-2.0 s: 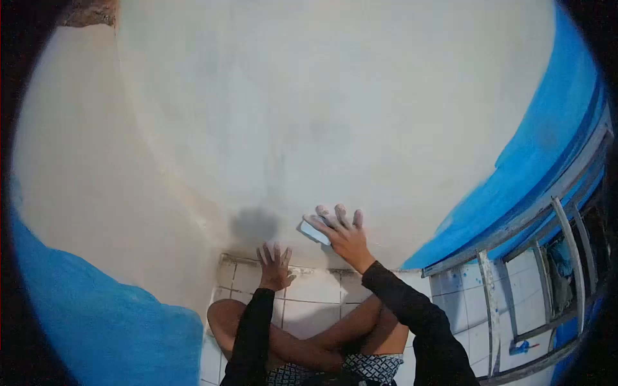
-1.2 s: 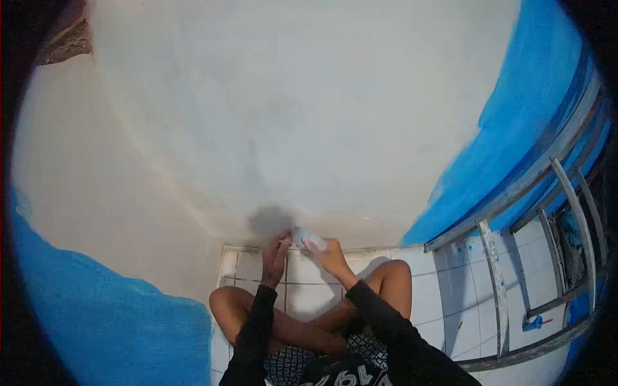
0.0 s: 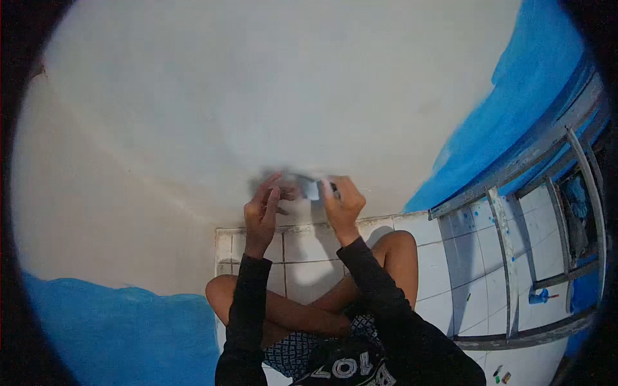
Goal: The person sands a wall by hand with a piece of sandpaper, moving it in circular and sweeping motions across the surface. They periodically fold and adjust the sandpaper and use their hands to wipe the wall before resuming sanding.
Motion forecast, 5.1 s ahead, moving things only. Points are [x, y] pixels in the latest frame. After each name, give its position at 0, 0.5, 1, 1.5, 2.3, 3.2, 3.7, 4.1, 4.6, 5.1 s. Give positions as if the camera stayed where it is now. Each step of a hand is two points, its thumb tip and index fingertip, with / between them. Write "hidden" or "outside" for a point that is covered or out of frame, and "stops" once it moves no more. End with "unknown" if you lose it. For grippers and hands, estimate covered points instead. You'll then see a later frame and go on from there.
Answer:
folded pale blue sandpaper: [312, 188] [333, 172] [350, 161] [315, 167] [328, 141] [298, 149] [315, 128] [332, 110] [304, 153] [337, 153]
left hand: [279, 190]/[282, 177] [287, 228]/[281, 209] [290, 228]/[279, 207] [297, 231]/[286, 208] [303, 242]/[302, 217] [306, 248]/[309, 221] [310, 248]/[304, 222] [309, 247]/[306, 223] [309, 245]/[307, 230] [306, 249]/[307, 232]
right hand: [322, 181]/[329, 182] [337, 167]/[345, 162] [353, 156]/[366, 155] [327, 163]/[334, 159] [324, 140]/[334, 139] [307, 143]/[311, 137] [323, 118]/[333, 122] [344, 98]/[358, 106] [315, 147]/[325, 150] [348, 146]/[356, 150]

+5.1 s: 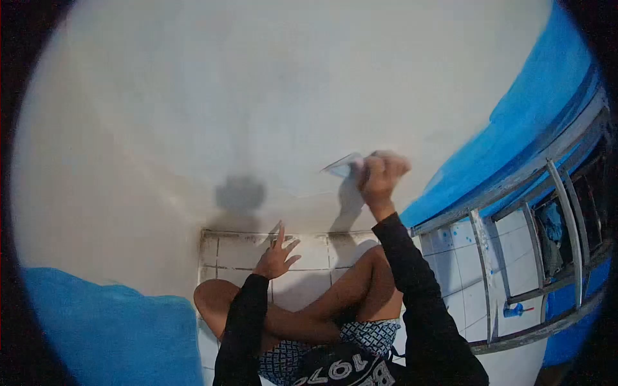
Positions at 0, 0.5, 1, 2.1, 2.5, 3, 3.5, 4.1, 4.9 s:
folded pale blue sandpaper: [348, 166] [354, 185] [327, 209] [305, 258] [338, 240] [390, 162] [380, 153] [379, 173] [383, 182]
left hand: [297, 257]/[298, 241] [298, 259]/[298, 246] [304, 253]/[300, 235] [291, 244]/[298, 245] [293, 239]/[306, 245] [264, 235]/[275, 235] [266, 229]/[279, 231] [260, 230]/[274, 234] [268, 232]/[275, 231]
right hand: [358, 160]/[366, 164] [366, 179]/[371, 180] [334, 211]/[340, 201] [304, 269]/[302, 250] [338, 238]/[339, 231] [378, 159]/[413, 154] [366, 155]/[402, 142] [366, 168]/[390, 148] [361, 181]/[394, 169]

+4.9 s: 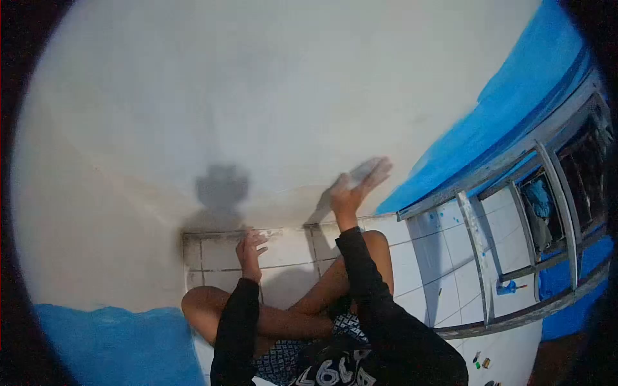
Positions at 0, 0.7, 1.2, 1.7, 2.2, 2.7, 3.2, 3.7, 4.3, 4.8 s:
folded pale blue sandpaper: [364, 171] [352, 156] [384, 157] [387, 161] [379, 170] [318, 160] [379, 137] [342, 71] [235, 101] [248, 32]
left hand: [249, 231]/[256, 230] [267, 232]/[277, 230] [283, 239]/[289, 237] [288, 240]/[295, 236] [287, 246]/[294, 241] [288, 246]/[298, 247] [255, 218]/[273, 221] [245, 218]/[262, 222] [242, 219]/[256, 221] [247, 222]/[261, 225]
right hand: [340, 171]/[375, 157] [333, 158]/[368, 152] [364, 148]/[404, 148] [345, 161]/[371, 152] [362, 175]/[391, 159] [308, 170]/[325, 141] [353, 138]/[382, 112] [325, 88]/[342, 46] [241, 124]/[217, 80] [246, 71]/[221, 25]

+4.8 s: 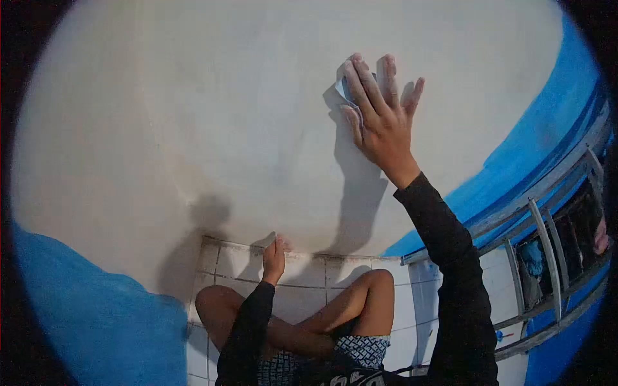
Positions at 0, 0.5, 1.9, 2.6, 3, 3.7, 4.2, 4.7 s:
folded pale blue sandpaper: [353, 89] [331, 121] [312, 148] [312, 196] [301, 230] [308, 213] [309, 197] [312, 196]
left hand: [278, 237]/[287, 244] [289, 238]/[284, 230] [292, 250]/[296, 230] [273, 244]/[270, 235] [274, 254]/[275, 242] [284, 251]/[269, 232] [285, 250]/[277, 230] [287, 249]/[278, 231]
right hand: [342, 115]/[339, 77] [339, 144]/[325, 109] [323, 157]/[300, 129] [322, 209]/[303, 192] [310, 237]/[293, 224] [316, 223]/[300, 204] [324, 201]/[310, 178] [322, 200]/[313, 178]

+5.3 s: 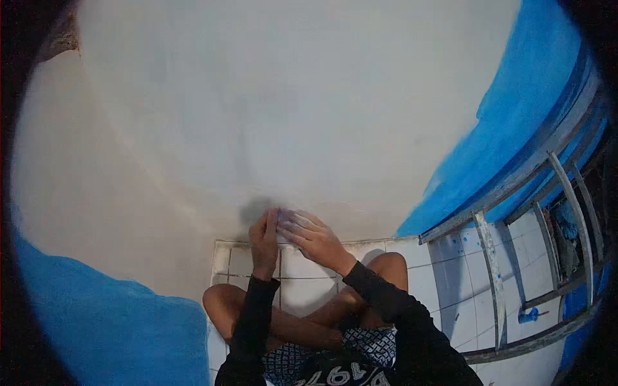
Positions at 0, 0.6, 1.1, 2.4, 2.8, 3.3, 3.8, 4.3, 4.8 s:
folded pale blue sandpaper: [285, 222] [329, 168] [330, 146] [302, 160] [313, 155] [290, 173] [265, 144] [259, 143] [252, 194]
left hand: [273, 211]/[281, 215] [286, 188]/[292, 178] [255, 236]/[244, 218] [273, 238]/[261, 219] [275, 239]/[261, 221] unknown
right hand: [296, 242]/[279, 227] [331, 195]/[328, 173] [324, 159]/[327, 135] [307, 175]/[294, 160] [314, 173]/[301, 157] [304, 190]/[283, 180] [284, 155]/[264, 138] [273, 166]/[257, 151] [267, 210]/[246, 200]

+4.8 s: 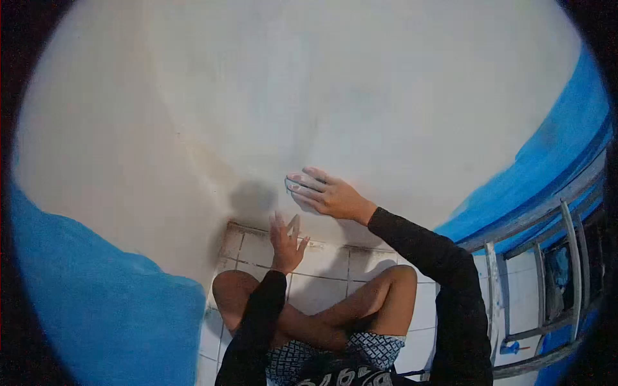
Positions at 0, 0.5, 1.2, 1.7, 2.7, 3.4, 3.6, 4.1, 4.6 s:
folded pale blue sandpaper: [297, 184] [290, 181] [278, 198] [271, 184] [275, 201] [277, 205] [271, 188] [277, 207] [286, 176]
left hand: [306, 238]/[298, 216] [302, 238]/[297, 215] [305, 239]/[294, 218] [309, 240]/[295, 219] [294, 235]/[287, 221] [278, 225]/[261, 212] [276, 226]/[259, 214] [277, 223]/[259, 211] [278, 228]/[266, 213]
right hand: [309, 203]/[291, 190] [302, 201]/[283, 185] [292, 212]/[276, 200] [287, 204]/[269, 189] [290, 215]/[275, 204] [293, 218]/[279, 205] [287, 209]/[275, 194] [296, 221]/[277, 209] [306, 201]/[290, 184]

